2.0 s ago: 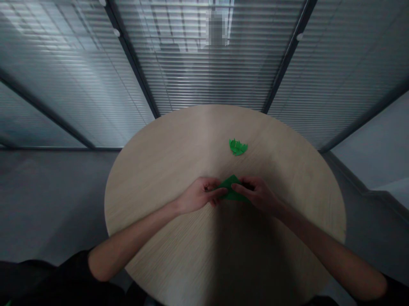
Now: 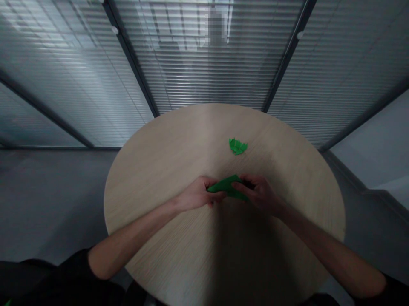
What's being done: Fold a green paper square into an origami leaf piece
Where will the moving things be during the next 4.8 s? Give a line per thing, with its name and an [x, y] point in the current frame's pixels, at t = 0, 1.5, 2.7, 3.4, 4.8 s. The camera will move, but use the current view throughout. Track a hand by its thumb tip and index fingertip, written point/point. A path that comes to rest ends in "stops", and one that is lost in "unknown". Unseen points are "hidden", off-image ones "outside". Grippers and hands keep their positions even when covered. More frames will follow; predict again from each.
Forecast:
left hand: [226, 196]/[224, 199] [225, 202]/[221, 201] [218, 195]/[216, 198] [233, 192]/[224, 200] [222, 187]/[214, 196]
right hand: [231, 185]/[234, 191] [227, 188]/[231, 196] [235, 183]/[238, 190] [230, 187]/[233, 193] [235, 197]/[235, 198]

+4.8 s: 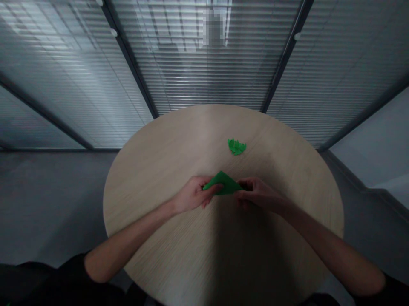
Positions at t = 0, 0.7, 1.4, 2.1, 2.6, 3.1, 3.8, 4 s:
green folded paper sheet: [224, 184] [217, 177] [222, 183] [224, 191] [217, 186] [223, 185] [226, 188] [225, 188]
left hand: [221, 186]/[213, 196] [217, 179]/[207, 191] [218, 175]/[219, 185] [220, 193]/[224, 180] [215, 183]/[223, 181] [210, 182]/[218, 181] [215, 190]/[218, 187] [214, 189]/[218, 188]
right hand: [234, 197]/[235, 197] [240, 177]/[239, 184] [233, 189]/[236, 191] [232, 191]/[229, 184] [233, 188]/[225, 172] [240, 187]/[232, 184] stops

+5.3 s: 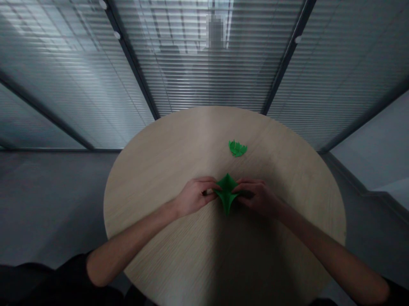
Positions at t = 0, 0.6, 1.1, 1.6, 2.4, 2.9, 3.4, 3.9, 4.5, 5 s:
green folded paper sheet: [227, 192] [228, 189] [226, 184] [226, 182] [229, 185] [230, 187] [230, 184] stops
left hand: [217, 194]/[223, 193] [219, 195]/[221, 191] [228, 195]/[221, 188] [223, 193]/[223, 185] [222, 191]/[224, 191] [224, 194]/[225, 193] [226, 191]/[225, 193] [229, 196]/[223, 195] [232, 195]/[228, 198] [228, 185]/[225, 189]
right hand: [236, 197]/[231, 195] [235, 194]/[230, 187] [228, 188]/[229, 190] [231, 189]/[231, 189] [233, 192]/[229, 190] [232, 195]/[229, 196] [231, 193]/[229, 193] [229, 195]/[229, 198] [233, 188]/[227, 178] [228, 189]/[236, 188]

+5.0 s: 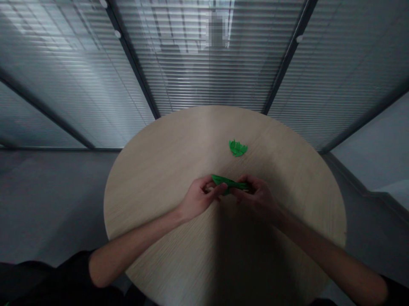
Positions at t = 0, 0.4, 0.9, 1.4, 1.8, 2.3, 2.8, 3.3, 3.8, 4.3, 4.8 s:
right hand: [228, 190]/[236, 189] [229, 187]/[235, 188] [231, 183]/[234, 189] [231, 184]/[232, 190] [232, 183]/[231, 192] [230, 186]/[231, 192] [228, 190]/[233, 195] [228, 192]/[233, 194] [227, 192]/[230, 196] [222, 199]/[225, 205] [220, 199]/[220, 203]

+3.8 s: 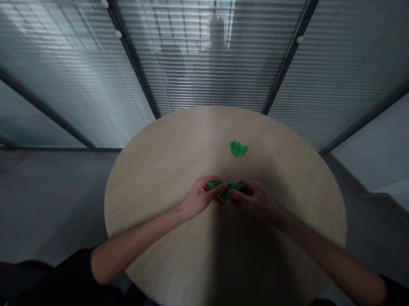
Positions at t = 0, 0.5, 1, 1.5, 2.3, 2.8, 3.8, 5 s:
right hand: [227, 191]/[230, 195] [222, 198]/[225, 205] [221, 198]/[220, 203] [223, 197]/[223, 197] [226, 194]/[226, 205] [221, 200]/[225, 209] [234, 181]/[231, 201] [226, 192]/[232, 204]

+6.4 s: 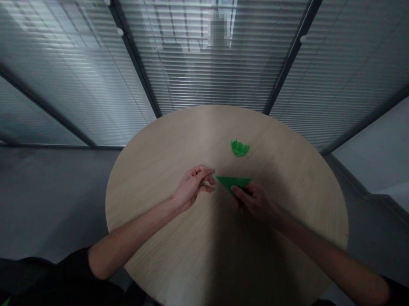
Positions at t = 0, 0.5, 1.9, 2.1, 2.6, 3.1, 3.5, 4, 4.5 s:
left hand: [216, 169]/[211, 176] [232, 185]/[224, 194] [232, 188]/[224, 192] [233, 189]/[225, 195] [229, 181]/[226, 193] [225, 177]/[219, 184] [226, 180]/[220, 179] [226, 187]/[222, 183] [228, 186]/[220, 184]
right hand: [229, 187]/[236, 202] [228, 188]/[231, 202] [233, 180]/[235, 190] [233, 180]/[234, 190] [233, 181]/[235, 191] [234, 179]/[236, 190] [235, 178]/[235, 188] [233, 179]/[233, 187] [232, 184]/[230, 188]

